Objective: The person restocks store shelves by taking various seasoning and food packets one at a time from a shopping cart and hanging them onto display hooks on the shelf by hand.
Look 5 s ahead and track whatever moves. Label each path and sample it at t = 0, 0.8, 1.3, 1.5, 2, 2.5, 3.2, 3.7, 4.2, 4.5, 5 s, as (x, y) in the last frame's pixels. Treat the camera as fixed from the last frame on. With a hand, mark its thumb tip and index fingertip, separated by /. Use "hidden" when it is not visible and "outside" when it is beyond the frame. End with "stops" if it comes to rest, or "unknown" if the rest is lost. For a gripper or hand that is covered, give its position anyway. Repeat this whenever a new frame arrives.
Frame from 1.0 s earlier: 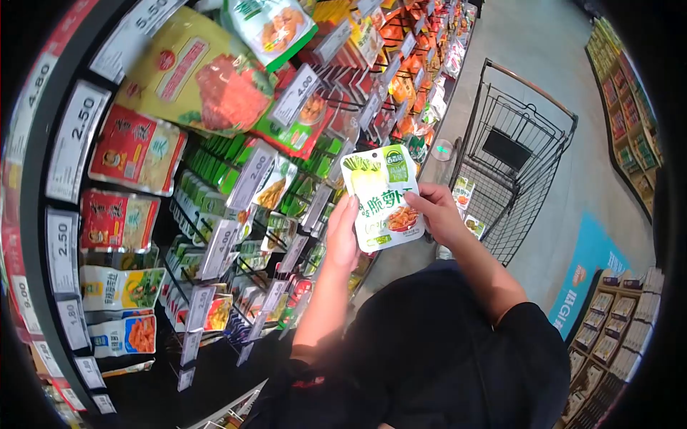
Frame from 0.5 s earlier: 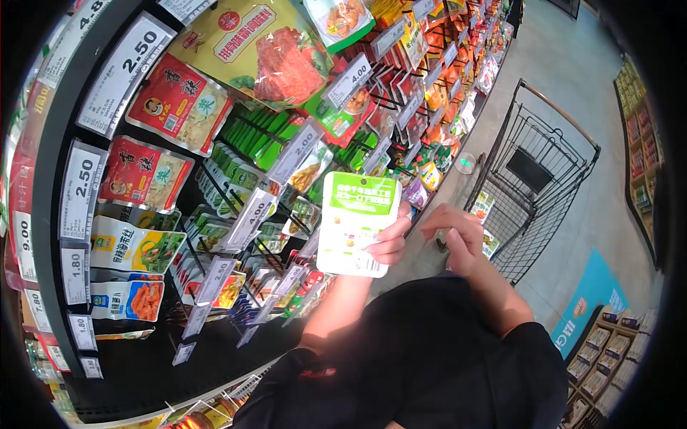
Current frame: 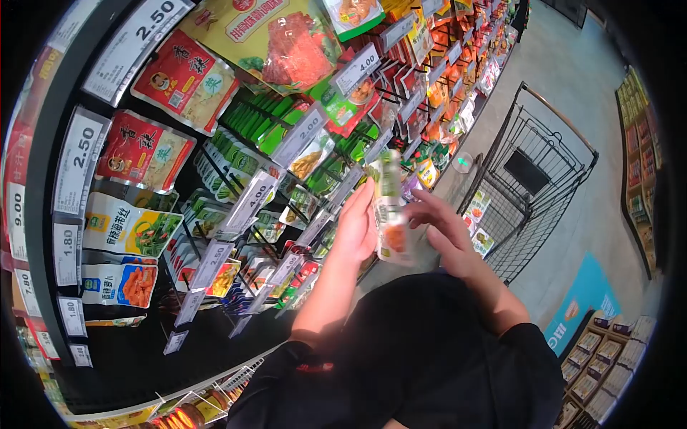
white and green dried radish packet: (389, 207) (275, 221) (253, 219) (248, 212) hidden hidden hidden hidden hidden hidden hidden
white and green dried radish packet: (478, 205) (478, 205) (478, 205) (478, 205) (478, 205) (478, 205) (478, 205) (476, 202) (481, 200) (507, 193) (477, 188)
left hand: (368, 182)/(383, 185) (276, 231)/(269, 219) (260, 229)/(254, 213) (257, 224)/(252, 212) (257, 226)/(236, 216) (425, 229)/(433, 221) (472, 195)/(467, 194) (473, 193)/(470, 192) (472, 193)/(469, 192) (474, 192)/(468, 191) (432, 184)/(450, 184)
right hand: (431, 226)/(414, 200) (280, 251)/(263, 221) (257, 235)/(240, 205) (251, 232)/(235, 203) (256, 227)/(245, 201) (466, 232)/(469, 223) (487, 215)/(495, 211) (473, 206)/(480, 207) (479, 201)/(479, 198) (512, 196)/(512, 193) (492, 187)/(490, 177)

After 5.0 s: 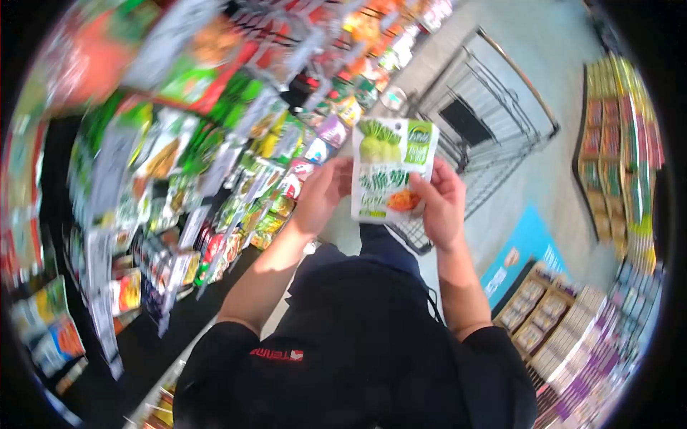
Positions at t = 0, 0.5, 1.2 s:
white and green dried radish packet: (393, 171) (231, 266) (193, 349)
left hand: (327, 163)/(355, 159) (191, 267)/(212, 250) (172, 333)/(190, 338)
right hand: (414, 174)/(412, 158) (244, 255)/(228, 243) (210, 333)/(196, 319)

